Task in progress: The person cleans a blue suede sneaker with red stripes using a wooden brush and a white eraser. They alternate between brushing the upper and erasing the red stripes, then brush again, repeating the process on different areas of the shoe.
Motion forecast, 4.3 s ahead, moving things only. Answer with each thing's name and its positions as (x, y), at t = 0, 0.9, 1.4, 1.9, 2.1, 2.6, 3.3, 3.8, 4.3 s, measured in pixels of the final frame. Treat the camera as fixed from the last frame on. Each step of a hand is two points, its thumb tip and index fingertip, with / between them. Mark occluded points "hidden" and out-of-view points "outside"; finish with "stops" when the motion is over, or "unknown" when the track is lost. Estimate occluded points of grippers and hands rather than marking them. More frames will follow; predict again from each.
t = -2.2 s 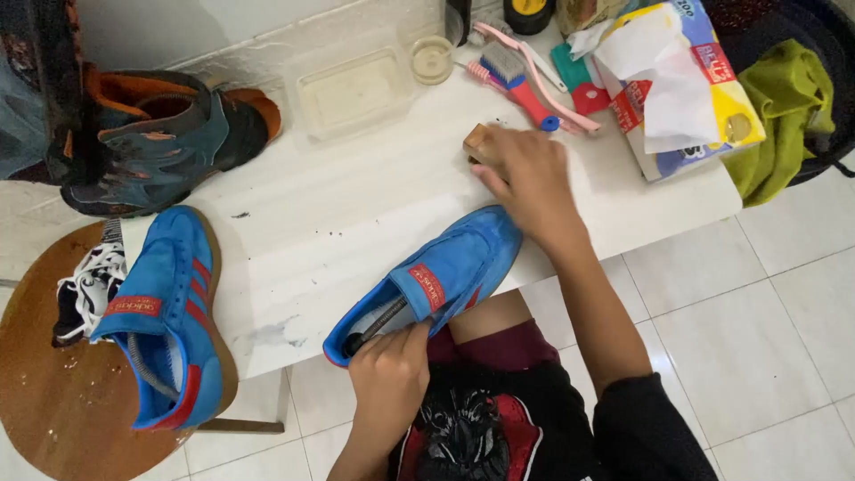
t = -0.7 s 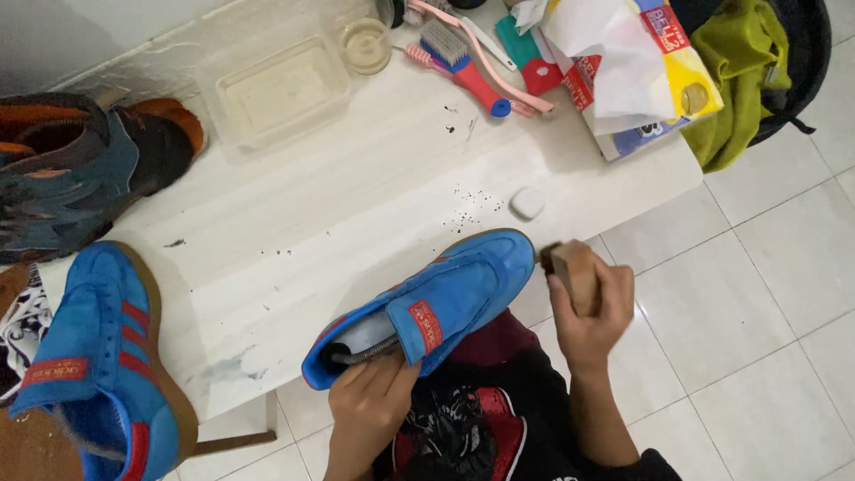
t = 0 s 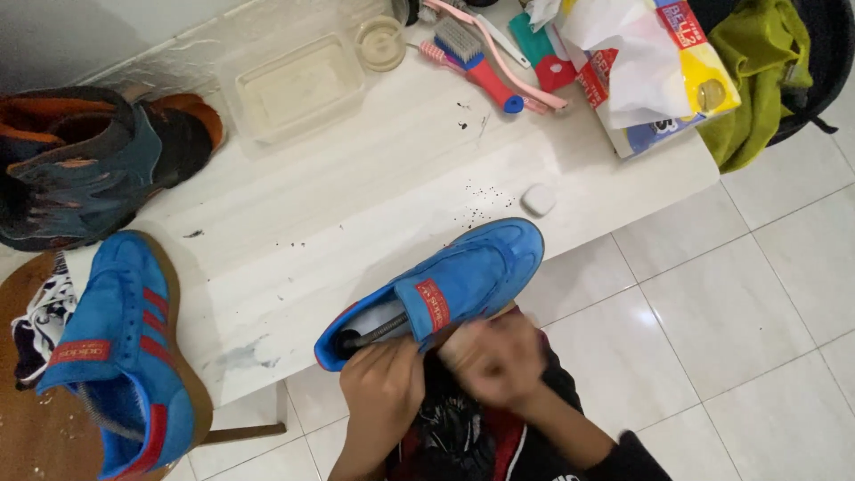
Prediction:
blue suede sneaker with red stripes: (433, 293) (434, 291) (432, 288) (429, 290) (432, 285) (432, 285) (431, 284) (420, 281) (399, 290)
wooden brush: (470, 347) (476, 344) (533, 297) (523, 293) (539, 268) (505, 306) (451, 350) (600, 188) (591, 185)
left hand: (410, 341)/(418, 353) (420, 341)/(416, 349) (418, 335)/(415, 340) (434, 332)/(413, 346) (437, 332)/(418, 339) (434, 331)/(420, 328) (414, 349)/(422, 343) (404, 310)/(398, 308) (381, 308)/(364, 299)
right hand: (458, 351)/(479, 333) (481, 346)/(485, 343) (533, 294)/(540, 296) (529, 315)/(518, 319) (548, 270)/(535, 293) (479, 306)/(502, 322) (432, 369)/(441, 365) (602, 204)/(591, 164) (533, 252)/(534, 231)

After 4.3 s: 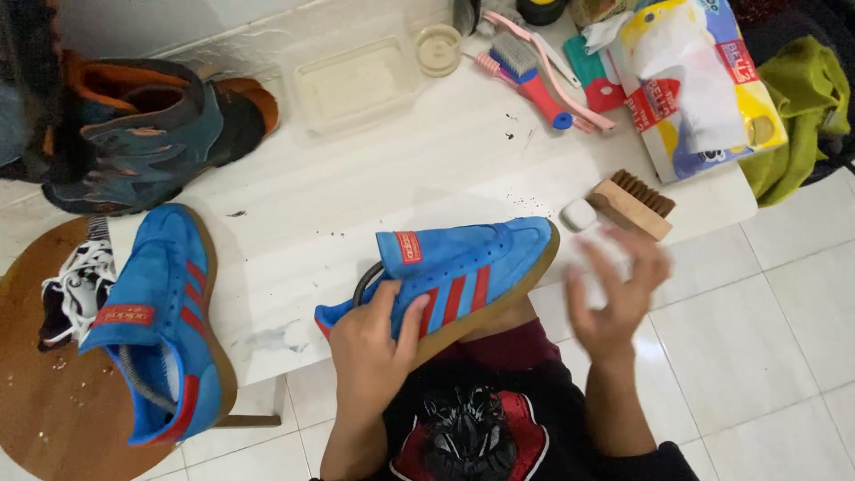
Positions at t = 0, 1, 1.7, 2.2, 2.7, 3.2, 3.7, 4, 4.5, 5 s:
left hand: (422, 301)/(405, 291) (442, 324)/(425, 320) stops
right hand: (575, 262)/(579, 241) (533, 343)/(518, 294) (552, 315)/(540, 262) (541, 337)/(526, 283) (539, 348)/(518, 294) (560, 320)/(545, 269) (558, 319)/(540, 267) (561, 319)/(536, 266) (572, 301)/(546, 249) (567, 321)/(546, 266)

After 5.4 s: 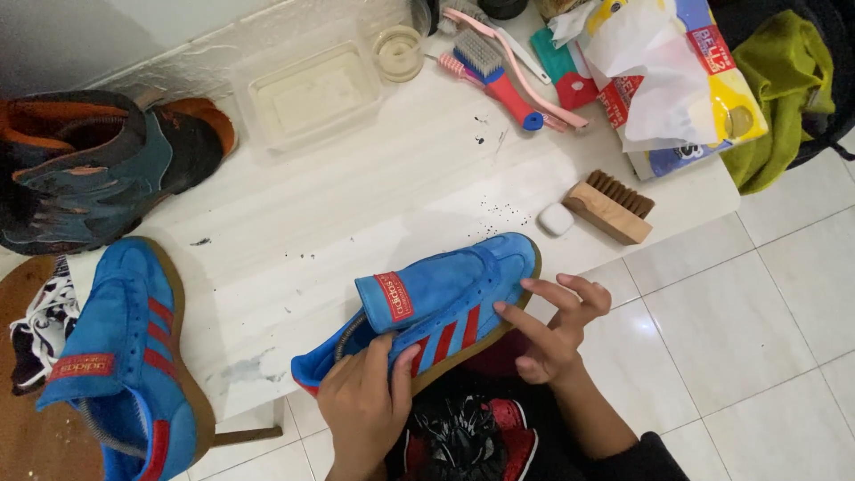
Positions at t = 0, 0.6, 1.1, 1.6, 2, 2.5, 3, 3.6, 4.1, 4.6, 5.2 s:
white eraser: (556, 219) (556, 219) (556, 219) (556, 219) (556, 219) (556, 219) (556, 219) (545, 237) (484, 304) (476, 349) (480, 333)
left hand: (417, 350)/(397, 344) (417, 354)/(396, 342) (417, 352)/(397, 343) (416, 352)/(395, 345) (416, 351)/(396, 344) (417, 354)/(396, 343) (417, 349)/(397, 339) (423, 354)/(401, 363) (441, 351)/(428, 327) (450, 371)/(459, 322) (446, 369)/(456, 318)
right hand: (525, 365)/(498, 304) (524, 359)/(499, 296) (540, 343)/(516, 279) (545, 347)/(527, 282) (558, 351)/(529, 284) (549, 369)/(521, 304) (569, 244)/(563, 214) (530, 233)/(544, 224) (470, 316)/(491, 301) (462, 365)/(476, 355) (468, 349)/(483, 337)

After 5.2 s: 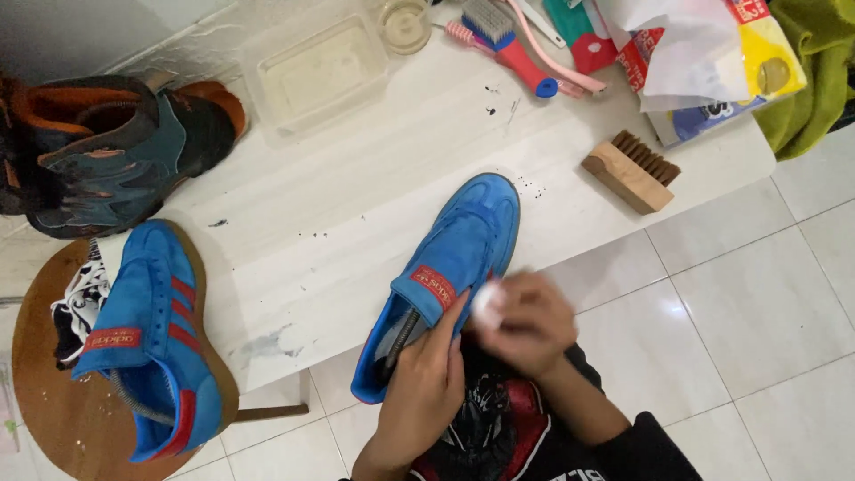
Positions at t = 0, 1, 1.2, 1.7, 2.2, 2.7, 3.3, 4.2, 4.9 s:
white eraser: (489, 305) (491, 304) (500, 282) (472, 336) (482, 312) (499, 280) (484, 304) (492, 285) (491, 287)
left hand: (456, 342)/(465, 290) (457, 344)/(469, 289) (461, 341)/(471, 287) (446, 357)/(466, 292) (453, 345)/(465, 294) (457, 341)/(465, 288) (454, 345)/(465, 286) (455, 339)/(464, 285) (450, 338)/(462, 285)
right hand: (479, 322)/(493, 310) (482, 312)/(494, 310) (489, 290)/(502, 283) (462, 356)/(474, 346) (471, 327)/(488, 326) (487, 288)/(502, 282) (474, 316)/(485, 309) (482, 289)/(494, 290) (482, 293)/(494, 295)

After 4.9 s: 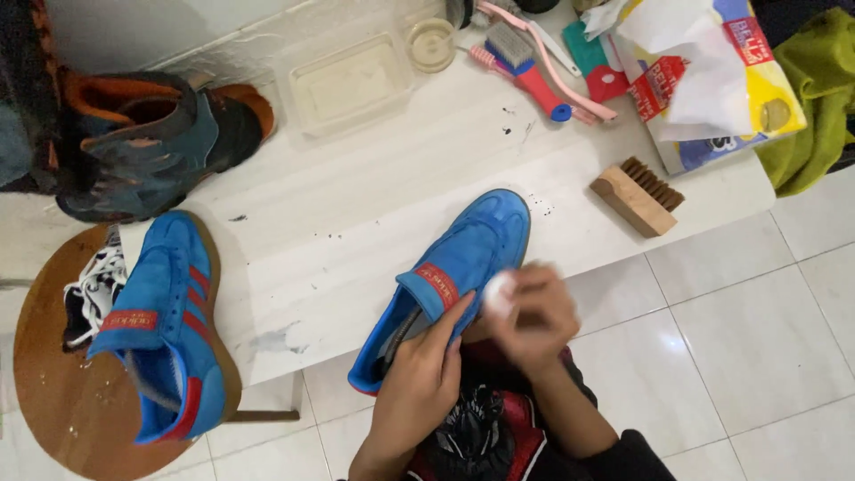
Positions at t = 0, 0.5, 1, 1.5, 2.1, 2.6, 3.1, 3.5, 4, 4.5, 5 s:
blue suede sneaker with red stripes: (442, 285) (440, 282) (440, 283) (441, 285) (442, 285) (439, 283) (442, 284) (440, 283) (424, 278) (426, 275) (419, 274)
wooden brush: (637, 196) (637, 196) (637, 196) (637, 196) (637, 196) (637, 196) (637, 196) (637, 196) (637, 196) (627, 197) (558, 247)
white eraser: (500, 294) (490, 302) (461, 351) (498, 290) (502, 284) (472, 322) (482, 316) (475, 328) (554, 257) (554, 241) (554, 241)
left hand: (457, 342)/(472, 291) (452, 338)/(467, 288) (436, 364)/(468, 290) (454, 342)/(469, 289) (459, 343)/(473, 291) (448, 344)/(466, 289) (455, 346)/(472, 291) (450, 343)/(468, 290) (425, 319)/(433, 274) (425, 325)/(415, 317) (414, 320)/(410, 321)
right hand: (489, 300)/(502, 303) (482, 313)/(494, 311) (451, 366)/(463, 355) (488, 295)/(501, 295) (490, 290)/(505, 287) (462, 334)/(480, 332) (472, 325)/(491, 328) (466, 341)/(479, 338) (536, 241)/(550, 242) (608, 203)/(645, 171) (579, 246)/(537, 213)

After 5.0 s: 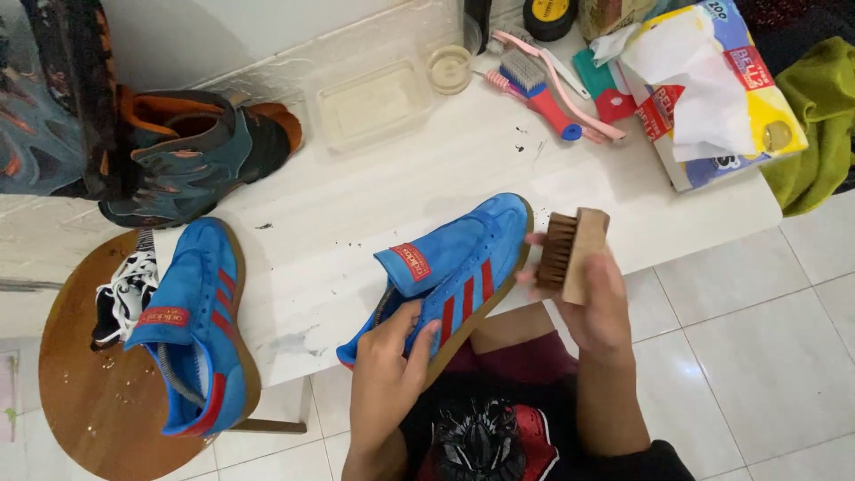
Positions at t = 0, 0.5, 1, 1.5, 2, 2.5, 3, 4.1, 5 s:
wooden brush: (573, 254) (524, 260) (460, 354) (517, 299) (536, 271) (471, 373) (505, 316) (595, 245) (609, 211)
white eraser: (570, 250) (570, 250) (570, 250) (570, 250) (570, 250) (570, 250) (570, 250) (570, 250) (547, 274)
left hand: (435, 321)/(430, 323) (431, 328)/(441, 315) (429, 322)/(441, 298) (431, 318)/(437, 307) (434, 318)/(442, 311) (423, 313)/(444, 309) (394, 352)/(439, 290) (430, 357)/(417, 283) (423, 358)/(389, 332)
right hand: (593, 253)/(552, 223) (514, 273)/(529, 274) (466, 375)/(457, 331) (536, 312)/(546, 315) (533, 273)/(543, 268) (462, 394)/(462, 340) (502, 326)/(524, 288) (607, 245)/(618, 235) (533, 275)/(538, 255)

